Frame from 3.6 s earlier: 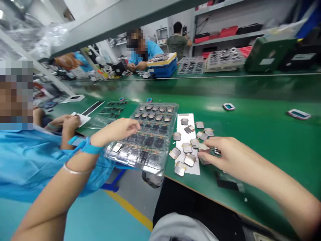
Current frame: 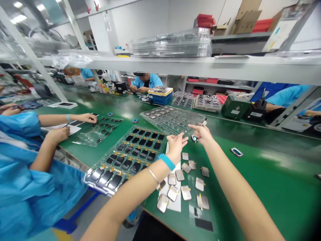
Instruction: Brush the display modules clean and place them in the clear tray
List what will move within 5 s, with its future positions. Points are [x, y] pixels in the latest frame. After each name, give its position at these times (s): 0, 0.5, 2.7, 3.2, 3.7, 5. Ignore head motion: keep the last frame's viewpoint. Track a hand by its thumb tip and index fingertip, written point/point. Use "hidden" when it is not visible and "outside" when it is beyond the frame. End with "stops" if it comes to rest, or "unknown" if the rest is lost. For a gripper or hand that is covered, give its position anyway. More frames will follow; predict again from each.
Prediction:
clear tray partly filled with silver modules: [173, 120] [169, 119] [162, 116] stops
black brush tool with taped handle: [202, 126] [193, 120] hidden [220, 23] [215, 32] hidden
left hand: [182, 132]/[180, 131] [163, 141]/[163, 136] unknown
right hand: [193, 120]/[191, 120] [186, 111]/[185, 111] [236, 3]/[221, 5] [226, 9]/[216, 7] [234, 0]/[222, 6] [218, 35]/[209, 40]

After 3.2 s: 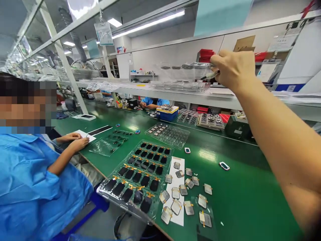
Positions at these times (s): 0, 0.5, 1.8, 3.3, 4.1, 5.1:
empty clear plastic tray: hidden hidden [197, 82] [202, 77] [206, 79] [221, 71]
left hand: [118, 113]/[119, 109] [155, 26]/[165, 44] [194, 73]/[192, 70] [195, 76]/[189, 76] [195, 79]/[190, 79] [189, 66]/[186, 69]
right hand: [213, 70]/[207, 67] [217, 67]/[211, 67] [211, 80]/[205, 81] [227, 71]/[219, 74] [230, 78]/[224, 79] [252, 74]/[244, 75]

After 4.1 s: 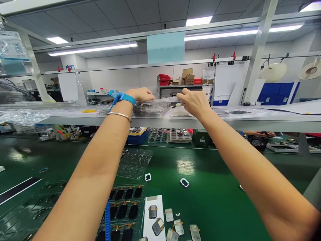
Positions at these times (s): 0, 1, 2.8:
empty clear plastic tray: [165, 100] [176, 93] [167, 94]
left hand: [155, 101]/[150, 102] [147, 88]/[145, 91] unknown
right hand: [184, 99]/[180, 100] [199, 96]/[194, 96] [208, 99]/[201, 103]

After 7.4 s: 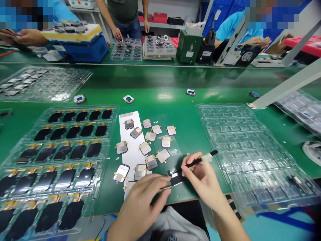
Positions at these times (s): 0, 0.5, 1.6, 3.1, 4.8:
black brush tool with taped handle: [198, 161] [197, 164] [217, 170] [212, 180] [253, 195]
silver-backed display module: [166, 185] [169, 184] [167, 171] [166, 165] [241, 186]
left hand: [165, 187]/[169, 187] [168, 190]/[173, 190] [172, 170]/[168, 176] [166, 169]/[170, 147] [163, 158]/[156, 150]
right hand: [184, 165]/[188, 164] [180, 169]/[183, 169] [196, 167]/[203, 168] [187, 171]/[196, 174] [247, 189]/[248, 189]

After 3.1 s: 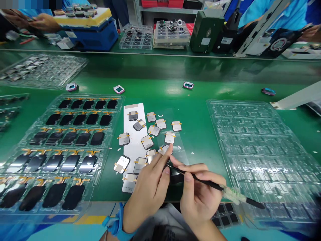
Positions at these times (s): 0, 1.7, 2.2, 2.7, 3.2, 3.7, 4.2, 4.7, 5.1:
black brush tool with taped handle: [218, 187] [265, 208] outside outside outside hidden hidden hidden [200, 160]
silver-backed display module: [167, 163] [251, 196] stops
silver-backed display module: [164, 151] [162, 151] hidden hidden [160, 152] [165, 146] [164, 144] [163, 152] [161, 158]
silver-backed display module: outside outside outside [302, 226] outside hidden hidden hidden hidden
left hand: [167, 166]/[173, 143] [165, 155]/[158, 145] unknown
right hand: [189, 173]/[200, 179] [258, 200]/[259, 200] outside outside/[297, 239] outside/[271, 239] unknown

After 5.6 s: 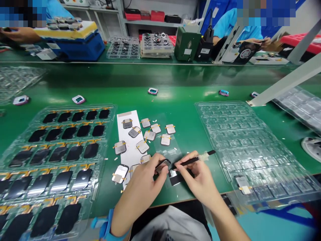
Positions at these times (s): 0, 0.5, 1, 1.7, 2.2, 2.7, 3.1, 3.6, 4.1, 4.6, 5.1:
black brush tool with taped handle: [195, 159] [200, 158] [212, 162] [220, 163] [211, 168] [208, 169] [207, 167] [210, 171] [209, 172] [198, 180] [249, 185]
silver-backed display module: [163, 165] [163, 165] [163, 160] [164, 158] [162, 160] [162, 161] [163, 160] [163, 160] [163, 161] [174, 178] [224, 184]
left hand: [165, 167]/[166, 167] [165, 166]/[166, 167] [165, 160]/[170, 151] [167, 160]/[170, 157] [166, 158]/[170, 142] [164, 161]/[167, 140] [163, 160]/[167, 139] [164, 160]/[169, 141] [164, 161]/[169, 141] [174, 178]/[179, 149] [134, 175]/[133, 168]
right hand: [178, 164]/[181, 165] [184, 161]/[189, 161] [195, 160]/[200, 160] [193, 157]/[203, 159] [183, 161]/[192, 164] [181, 161]/[190, 165] [180, 160]/[188, 162] [182, 162]/[190, 165] [179, 164]/[186, 168] [186, 178]/[186, 177] unknown

